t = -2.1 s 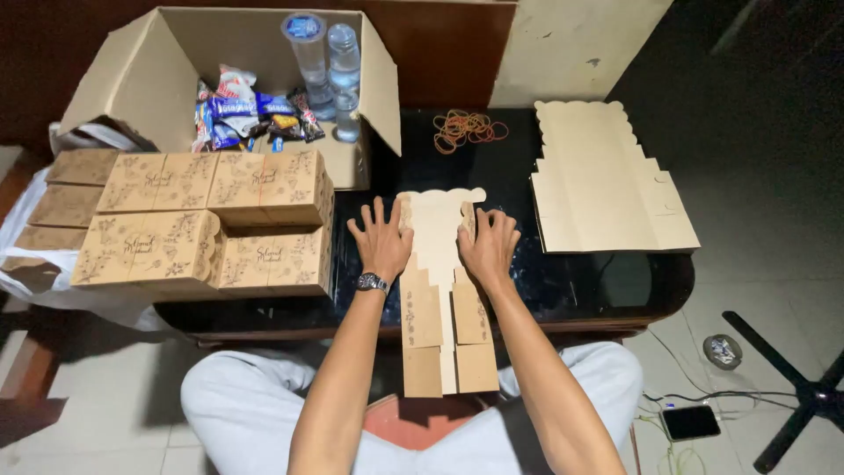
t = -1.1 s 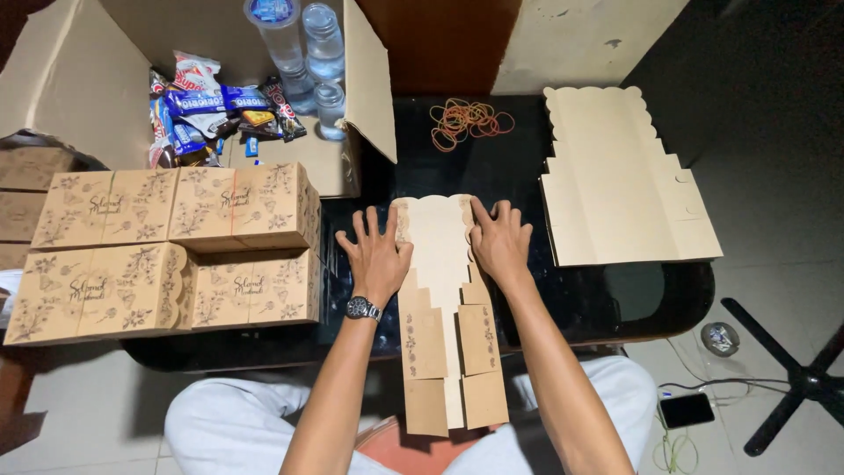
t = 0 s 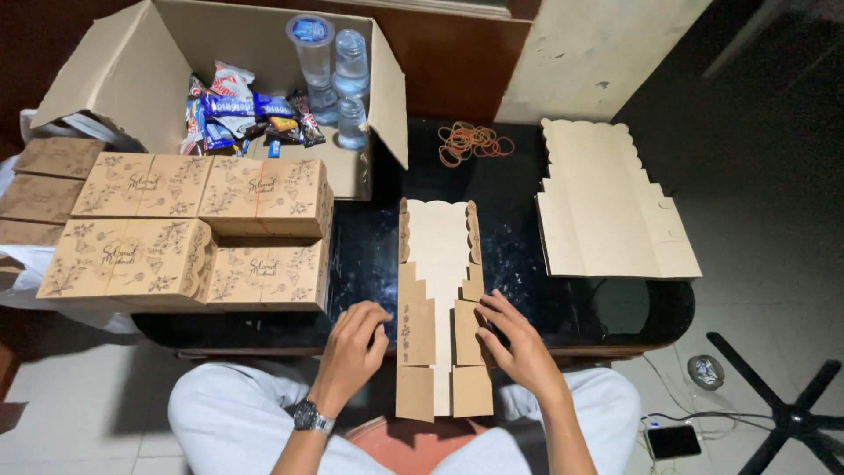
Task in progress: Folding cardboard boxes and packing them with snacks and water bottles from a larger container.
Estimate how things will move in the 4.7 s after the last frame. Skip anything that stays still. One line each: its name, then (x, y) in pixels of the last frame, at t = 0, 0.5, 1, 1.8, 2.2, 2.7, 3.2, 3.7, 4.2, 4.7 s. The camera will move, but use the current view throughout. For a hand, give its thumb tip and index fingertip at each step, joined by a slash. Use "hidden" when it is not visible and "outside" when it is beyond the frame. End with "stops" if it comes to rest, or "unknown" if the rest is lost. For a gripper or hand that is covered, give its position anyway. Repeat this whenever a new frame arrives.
brown scalloped-edge folding cardboard box: (442, 301) (443, 256) (446, 264) (444, 263) (440, 265) (440, 266) (441, 265) (442, 266) (438, 283) (439, 285)
left hand: (378, 329)/(387, 320) (412, 367)/(417, 330) (414, 364)/(419, 328) (412, 320)/(415, 312) (471, 354)/(472, 330) (413, 362)/(410, 334) (415, 369)/(411, 334) (411, 345)/(393, 311) (426, 360)/(428, 348) (421, 358)/(388, 324)
right hand: (481, 333)/(476, 306) (467, 294)/(469, 293) (458, 371)/(463, 328) (478, 316)/(487, 307) (475, 325)/(475, 314) (477, 326)/(477, 317) (444, 356)/(439, 333) (498, 337)/(502, 311) (471, 357)/(466, 347) (492, 342)/(503, 326)

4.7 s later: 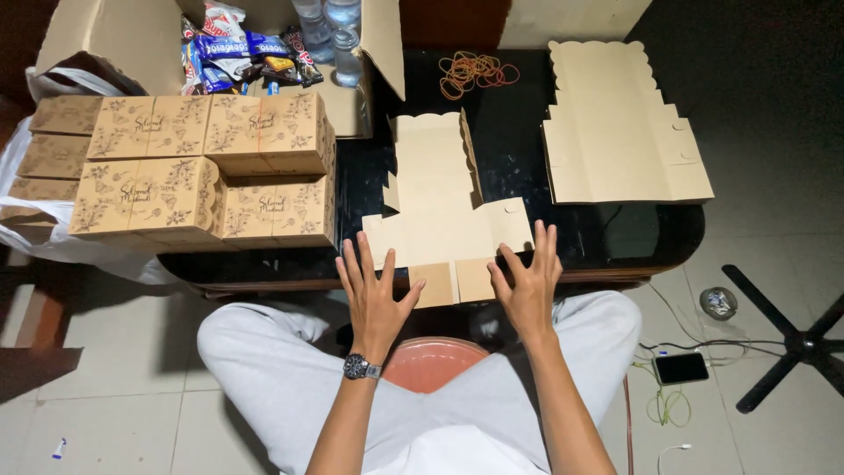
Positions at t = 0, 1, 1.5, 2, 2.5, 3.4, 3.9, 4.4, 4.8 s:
brown scalloped-edge folding cardboard box: (439, 210) (438, 197) (439, 197) (441, 197) (442, 194) (439, 194) (436, 192) stops
left hand: (424, 280)/(391, 250) (405, 253)/(397, 223) (497, 246)/(493, 240) (515, 249)/(493, 239) (489, 226)/(492, 221) stops
right hand: (493, 264)/(503, 248) (490, 249)/(492, 237) (527, 245)/(551, 229) (512, 240)/(509, 234) (501, 236)/(497, 233) (496, 234)/(494, 237) (493, 231)/(493, 233) stops

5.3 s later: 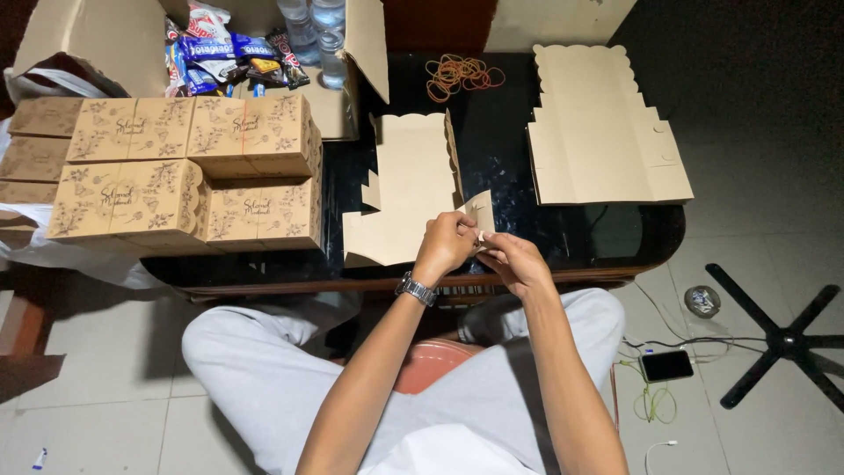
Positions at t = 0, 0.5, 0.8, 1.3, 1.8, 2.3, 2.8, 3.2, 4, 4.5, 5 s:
brown scalloped-edge folding cardboard box: (417, 194) (411, 194) (407, 195) (399, 199) (401, 195) (406, 197) (414, 194) stops
left hand: (475, 230)/(472, 224) (477, 229)/(471, 222) (468, 221)/(475, 226) (332, 277)/(327, 273) (373, 260)/(343, 254) (374, 260)/(341, 247) (377, 246)/(360, 231) (371, 248)/(363, 232) (385, 249)/(375, 241) (382, 248)/(371, 240) (386, 250)/(368, 238)
right hand: (479, 235)/(480, 236) (476, 233)/(476, 234) (470, 239)/(477, 235) (366, 269)/(376, 250) (380, 238)/(391, 253) (378, 245)/(387, 259) (381, 238)/(390, 251) (384, 247)/(386, 255) (393, 252)/(389, 244) (385, 250)/(381, 243) (394, 248)/(388, 240)

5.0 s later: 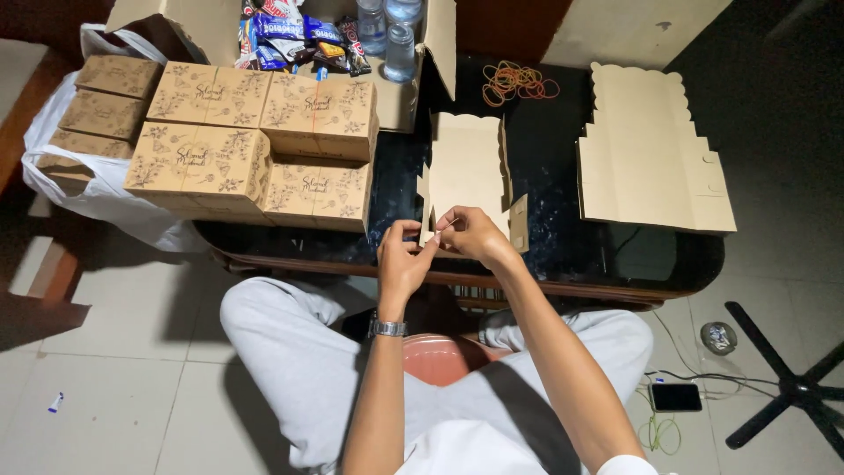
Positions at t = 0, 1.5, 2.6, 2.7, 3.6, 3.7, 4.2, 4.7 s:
left hand: (437, 241)/(418, 228) (435, 215)/(425, 181) (424, 202)/(430, 188) (429, 197)/(432, 192) (444, 212)/(435, 201) (441, 214)/(435, 198) (429, 218)/(426, 197) (426, 215)/(421, 198)
right hand: (442, 240)/(436, 233) (517, 217)/(519, 184) (531, 202)/(528, 194) (527, 199)/(520, 202) (425, 196)/(429, 214) (429, 198)/(429, 213) (432, 208)/(431, 211) (438, 209)/(433, 211)

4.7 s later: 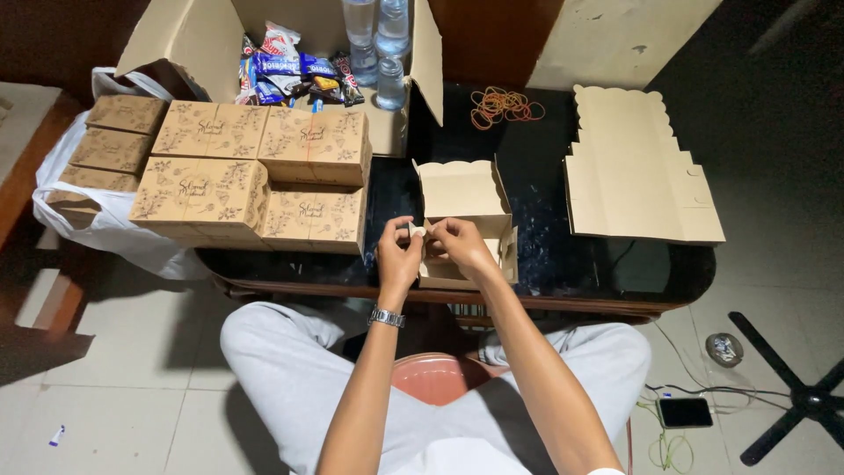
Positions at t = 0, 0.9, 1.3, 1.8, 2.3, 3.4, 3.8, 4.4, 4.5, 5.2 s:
brown scalloped-edge folding cardboard box: (464, 224) (464, 226) (465, 226) (466, 227) (464, 225) (458, 229) (470, 232) (473, 248) (471, 246) (456, 236)
left hand: (418, 236)/(414, 220) (421, 236)/(419, 221) (421, 233)/(415, 224) (419, 231)/(413, 223) (420, 233)/(415, 224) (415, 234)/(414, 231) (423, 235)/(419, 234) (461, 242)/(457, 252) (482, 241)/(474, 255) (493, 243)/(499, 230)
right hand: (430, 231)/(425, 233) (426, 236)/(424, 232) (427, 237)/(424, 232) (430, 233)/(425, 230) (423, 237)/(423, 231) (481, 226)/(481, 226) (514, 248)/(516, 247) (517, 248)/(513, 251) (516, 248)/(512, 251) (505, 242)/(504, 246)

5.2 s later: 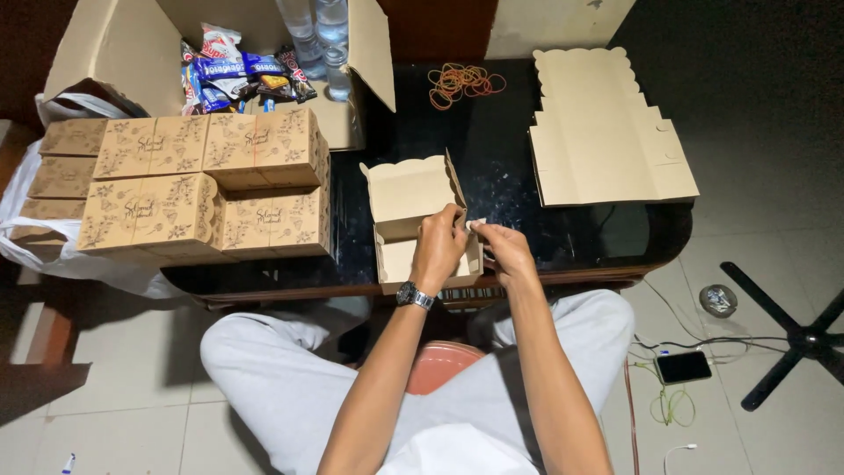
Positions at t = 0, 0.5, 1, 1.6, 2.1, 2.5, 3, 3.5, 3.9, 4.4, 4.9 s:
left hand: (457, 227)/(462, 213) (467, 234)/(468, 222) (462, 227)/(464, 226) (455, 226)/(458, 228) (456, 224)/(457, 226) (463, 226)/(462, 228) (388, 191)/(360, 172) (375, 198)/(366, 171) (370, 200)/(367, 169) (363, 193)/(366, 168) (362, 190)/(363, 156)
right hand: (471, 224)/(472, 228) (471, 230)/(471, 231) (466, 227)/(467, 228) (467, 226)/(467, 225) (465, 225)/(467, 220) (456, 227)/(466, 223) (465, 230)/(470, 226) (459, 192)/(478, 160) (482, 190)/(482, 159) (480, 190)/(475, 163) (478, 193)/(482, 150)

